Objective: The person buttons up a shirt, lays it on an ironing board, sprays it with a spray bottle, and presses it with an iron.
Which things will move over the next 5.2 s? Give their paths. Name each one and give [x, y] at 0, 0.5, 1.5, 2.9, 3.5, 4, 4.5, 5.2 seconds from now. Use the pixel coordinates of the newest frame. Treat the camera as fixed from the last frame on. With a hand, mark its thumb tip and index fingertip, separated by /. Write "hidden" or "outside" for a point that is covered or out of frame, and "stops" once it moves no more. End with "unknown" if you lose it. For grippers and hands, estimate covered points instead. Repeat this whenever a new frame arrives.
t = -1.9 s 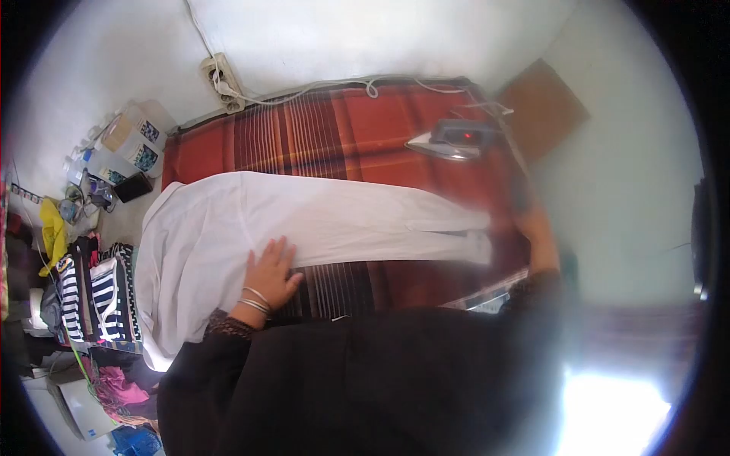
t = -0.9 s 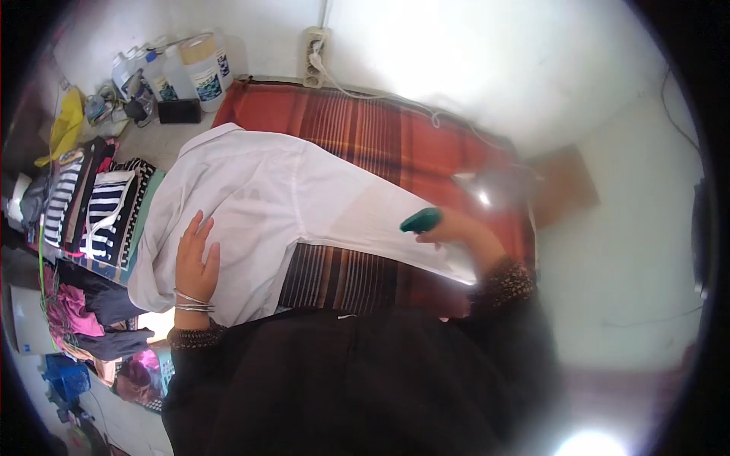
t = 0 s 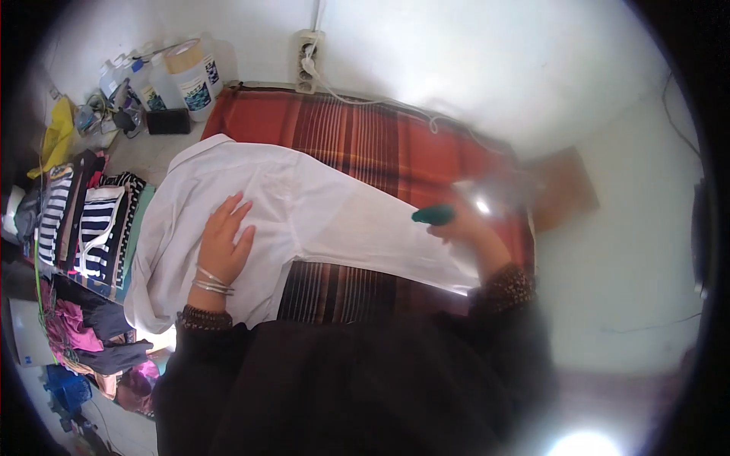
clothes iron: [496, 194] [496, 194] [369, 258] [364, 250] [320, 188] [326, 204] [303, 205] [303, 203]
spray bottle with green nozzle: [444, 221] [517, 268] [516, 290] stops
left hand: [249, 229]/[246, 204] [366, 254]/[362, 221] [295, 295]/[294, 274] [266, 270]/[264, 266] [267, 270]/[267, 265] stops
right hand: [431, 232]/[426, 217] [506, 274]/[520, 257] [369, 255]/[383, 240] [373, 257]/[384, 237] [319, 173]/[337, 161] [324, 183]/[344, 165] [300, 160]/[306, 166] [301, 163]/[309, 169]

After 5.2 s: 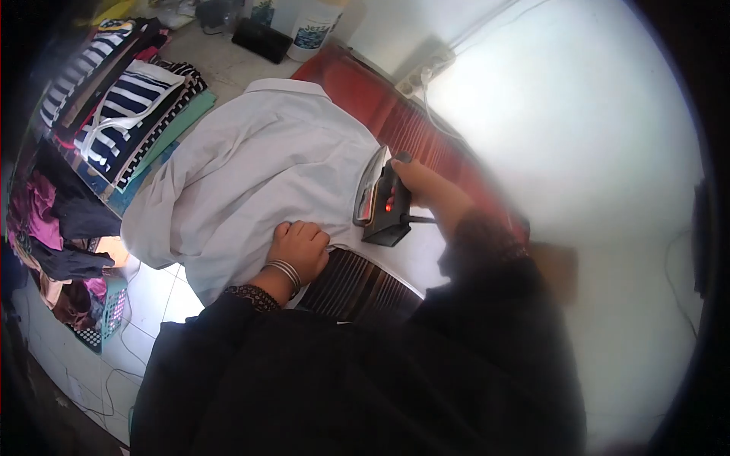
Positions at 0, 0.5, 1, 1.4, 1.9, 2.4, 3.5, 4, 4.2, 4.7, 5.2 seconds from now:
clothes iron: [383, 199] [389, 187] [410, 271] [404, 190] [433, 270] [448, 244] [390, 175] [377, 180] stops
left hand: [324, 252]/[324, 243] [324, 250]/[323, 242] [323, 249]/[322, 243] [324, 249]/[324, 244] [345, 239]/[346, 231] [389, 159]/[381, 151] [354, 128]/[355, 121] stops
right hand: [392, 161]/[392, 169] [397, 149]/[398, 156] [413, 265]/[422, 251] [410, 168]/[426, 169] [434, 267]/[448, 261] [453, 239]/[466, 238] [397, 192]/[405, 173] [387, 197]/[393, 182] [382, 192]/[390, 179] [374, 173]/[386, 171] [374, 172]/[386, 169]

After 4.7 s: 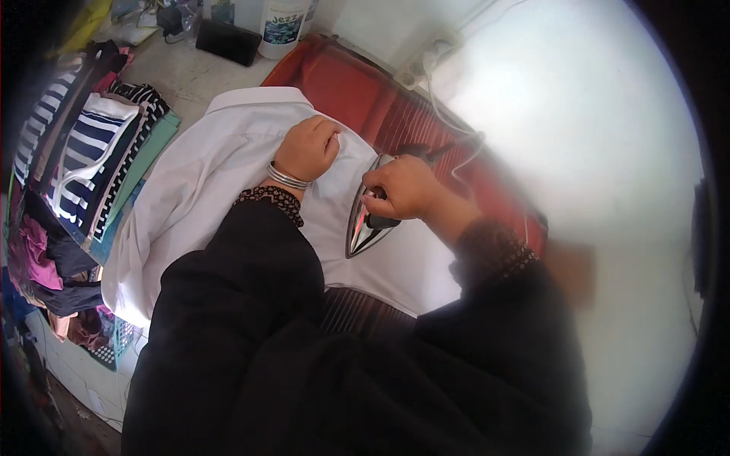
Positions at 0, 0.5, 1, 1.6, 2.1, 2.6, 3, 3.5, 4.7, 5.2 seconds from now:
clothes iron: [375, 212] [375, 213] [381, 202] [422, 246] [448, 228] [469, 293] [505, 311] [478, 330] [479, 332] [489, 328]
right hand: [367, 200]/[382, 194] [366, 199]/[382, 192] [373, 181]/[388, 177] [436, 211]/[442, 228] [450, 217]/[464, 214] [470, 287]/[483, 286] [514, 305]/[522, 296] [476, 331]/[486, 319] [480, 331]/[489, 320] [499, 321]/[505, 305]

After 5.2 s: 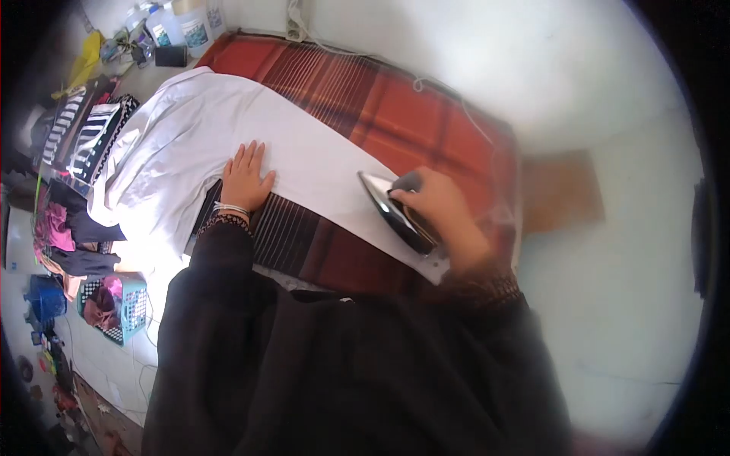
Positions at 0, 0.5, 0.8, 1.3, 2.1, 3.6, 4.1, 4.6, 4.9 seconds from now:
clothes iron: [399, 210] [468, 193] [408, 206] [439, 216] [425, 291] [408, 271] [545, 161] [493, 136] [495, 128]
left hand: [269, 173]/[261, 144] [270, 174]/[264, 146] [269, 173]/[263, 146] [270, 173]/[263, 147] [271, 174]/[263, 147] [254, 167]/[252, 139] [274, 233]/[272, 199] unknown
right hand: [405, 193]/[419, 180] [469, 183]/[481, 173] [405, 196]/[418, 182] [440, 206]/[455, 198] [423, 279]/[439, 274] [418, 268]/[438, 257] [558, 154]/[561, 142] [507, 133]/[511, 132] [507, 140]/[507, 140]

